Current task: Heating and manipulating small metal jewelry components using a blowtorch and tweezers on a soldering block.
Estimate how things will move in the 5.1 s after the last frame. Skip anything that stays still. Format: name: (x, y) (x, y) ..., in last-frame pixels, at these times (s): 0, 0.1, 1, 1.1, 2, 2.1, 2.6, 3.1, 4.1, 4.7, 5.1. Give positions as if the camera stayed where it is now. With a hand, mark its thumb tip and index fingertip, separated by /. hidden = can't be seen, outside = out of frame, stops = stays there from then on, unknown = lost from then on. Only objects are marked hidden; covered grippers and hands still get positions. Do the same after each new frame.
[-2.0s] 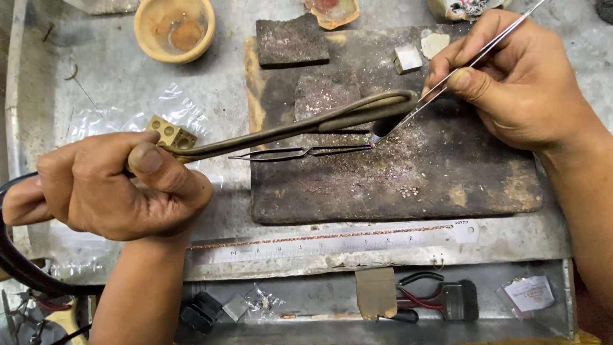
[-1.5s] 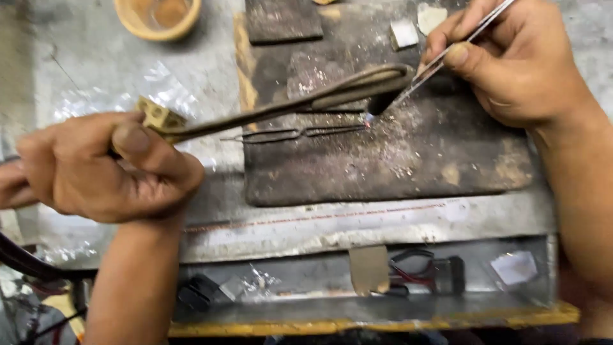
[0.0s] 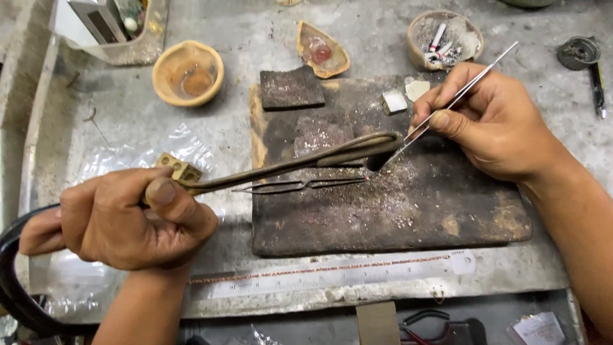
gas blowtorch: (268, 172) (268, 173) (230, 137) (227, 135) (269, 180) (269, 181) (271, 180) (272, 178) (271, 178) (269, 169) (274, 175)
long silver tweezers: (453, 102) (452, 103) (451, 98) (451, 97) (424, 126) (423, 127) (424, 127) (423, 127) (423, 128) (438, 109) (439, 109)
left hand: (151, 179)/(166, 184) (151, 179)/(166, 185) (105, 172)/(127, 163) (101, 173)/(124, 164) (152, 200)/(158, 183) (152, 200)/(159, 181) (149, 200)/(159, 182) (151, 198)/(159, 185) (150, 197)/(162, 185) (140, 187)/(148, 177) (147, 188)/(158, 192)

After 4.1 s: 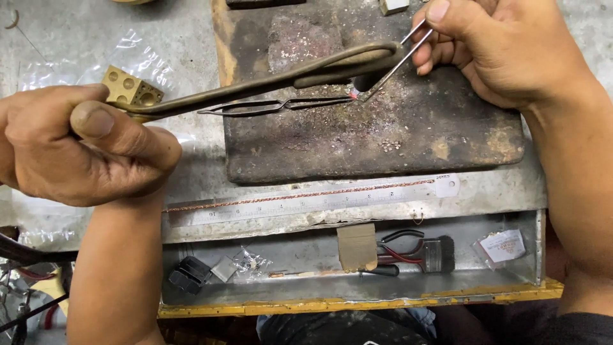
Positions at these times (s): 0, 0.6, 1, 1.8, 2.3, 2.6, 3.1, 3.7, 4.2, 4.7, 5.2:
gas blowtorch: (239, 90) (238, 80) (245, 89) (231, 69) (243, 77) (242, 76) (237, 77) (175, 15) outside (175, 33) (178, 38)
long silver tweezers: (425, 31) (447, 2) (449, 3) outside outside outside outside outside outside outside (458, 0)
left hand: (81, 107)/(102, 96) (68, 96)/(85, 87) (81, 100)/(105, 108) (75, 85)/(93, 89) (74, 83)/(101, 98) (85, 92)/(103, 91) (77, 88)/(95, 86) outside/(43, 65) outside/(28, 46) outside/(46, 67) outside/(47, 71)
right hand: (430, 13)/(423, 23) (428, 9)/outside (429, 13)/(442, 2) (426, 9)/outside (430, 5)/outside (428, 2)/outside outside outside outside (441, 8)/outside (441, 12)/outside

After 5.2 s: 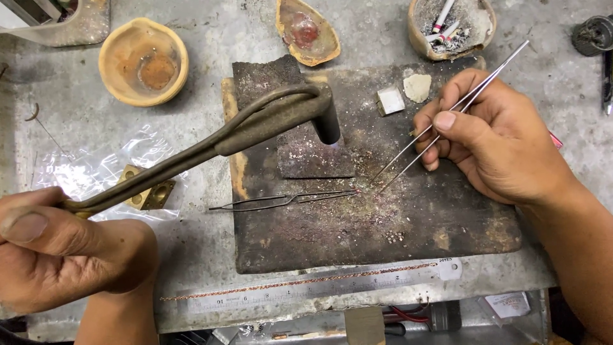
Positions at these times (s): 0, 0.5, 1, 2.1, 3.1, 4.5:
gas blowtorch: (192, 156) (202, 167) (254, 199) (253, 216) (248, 215) outside
long silver tweezers: (452, 113) (453, 112) (455, 110) (448, 113) (443, 118) (440, 100)
left hand: (14, 222)/(65, 203) (31, 230)/(70, 207) (129, 225)/(129, 205) (117, 258)/(123, 224) (91, 269)/(104, 231) outside
right hand: (437, 121)/(446, 107) (437, 118)/(446, 104) (433, 116)/(444, 107) (428, 121)/(438, 111) (425, 123)/(437, 112) (430, 101)/(438, 90)

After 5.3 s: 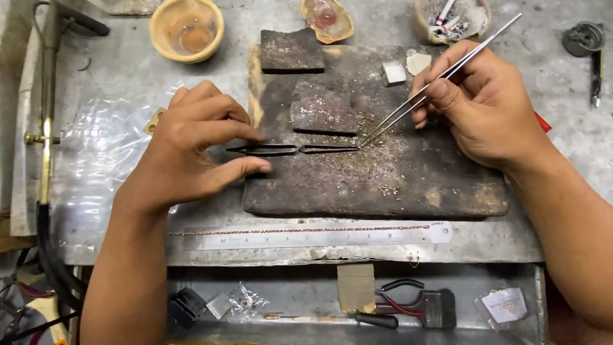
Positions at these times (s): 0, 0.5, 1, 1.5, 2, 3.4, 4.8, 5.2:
long silver tweezers: (443, 79) (440, 78) (458, 62) (458, 60) (456, 61) (462, 100) (464, 83) (461, 83)
left hand: (273, 169)/(259, 143) (271, 160)/(264, 147) (272, 153)/(266, 150) stops
right hand: (428, 84)/(431, 78) (427, 84)/(433, 77) (456, 58)/(459, 58) (453, 56)/(458, 54) (454, 57)/(457, 51) (444, 122)/(444, 113) (445, 97)/(450, 87) (442, 99)/(448, 88)

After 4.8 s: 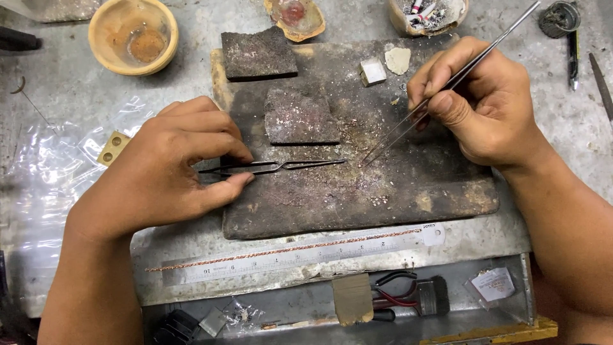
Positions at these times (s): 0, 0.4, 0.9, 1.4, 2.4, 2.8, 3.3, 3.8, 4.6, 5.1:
gas blowtorch: (14, 39) (14, 39) (14, 39) (14, 39) (14, 39) (14, 39) (14, 39) (14, 39) outside outside
long silver tweezers: (450, 84) (447, 84) (447, 85) (459, 75) (448, 89) (448, 88) (463, 72) outside (524, 113) outside
red lighter: (532, 116) (532, 116) (532, 116) (532, 116) (532, 116) (532, 116) (532, 116) (532, 116) (521, 131) (587, 271)
left hand: (253, 176)/(247, 170) (252, 176)/(247, 170) (253, 176)/(245, 171) (253, 173)/(245, 174) (253, 170)/(245, 173) (253, 171)/(243, 170) (254, 177)/(247, 167) outside outside outside
right hand: (432, 101)/(436, 88) (428, 104)/(433, 89) (431, 104)/(434, 89) (442, 92)/(446, 76) (422, 112)/(431, 92) (422, 111)/(432, 91) (437, 95)/(442, 76) outside (523, 131)/(513, 119) (570, 233)/(567, 158)

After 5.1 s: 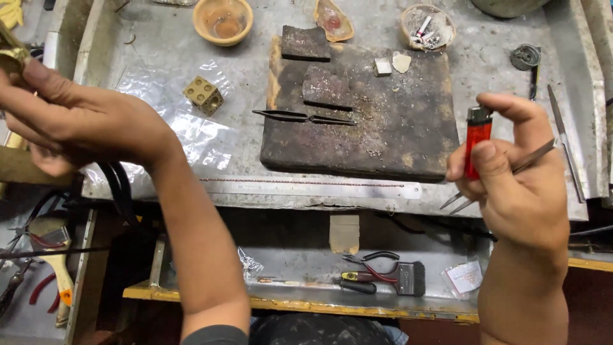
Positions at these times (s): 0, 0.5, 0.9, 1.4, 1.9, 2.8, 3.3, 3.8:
gas blowtorch: (11, 53) (85, 32) (40, 99) (244, 3) (260, 50) (275, 31) (278, 50) (267, 33)
long silver tweezers: (508, 172) (493, 176) (468, 176) (449, 153) (416, 116) (442, 125) (420, 122) hidden
red lighter: (477, 142) (458, 158) (432, 160) (415, 143) (379, 112) (412, 100) (387, 105) (478, 117)
left hand: (32, 74)/(5, 69) (88, 63)/(54, 48) (37, 120)/(32, 108) (155, 15)/(166, 43) (181, 45)/(184, 65) (190, 38)/(195, 54) (191, 42)/(190, 64) (184, 34)/(186, 55)
right hand: (481, 142)/(483, 101) (462, 160)/(460, 121) (439, 162)/(433, 120) (419, 140)/(409, 111) (391, 105)/(381, 87) (415, 101)/(403, 70) (393, 105)/(386, 88) (515, 82)/(516, 80)

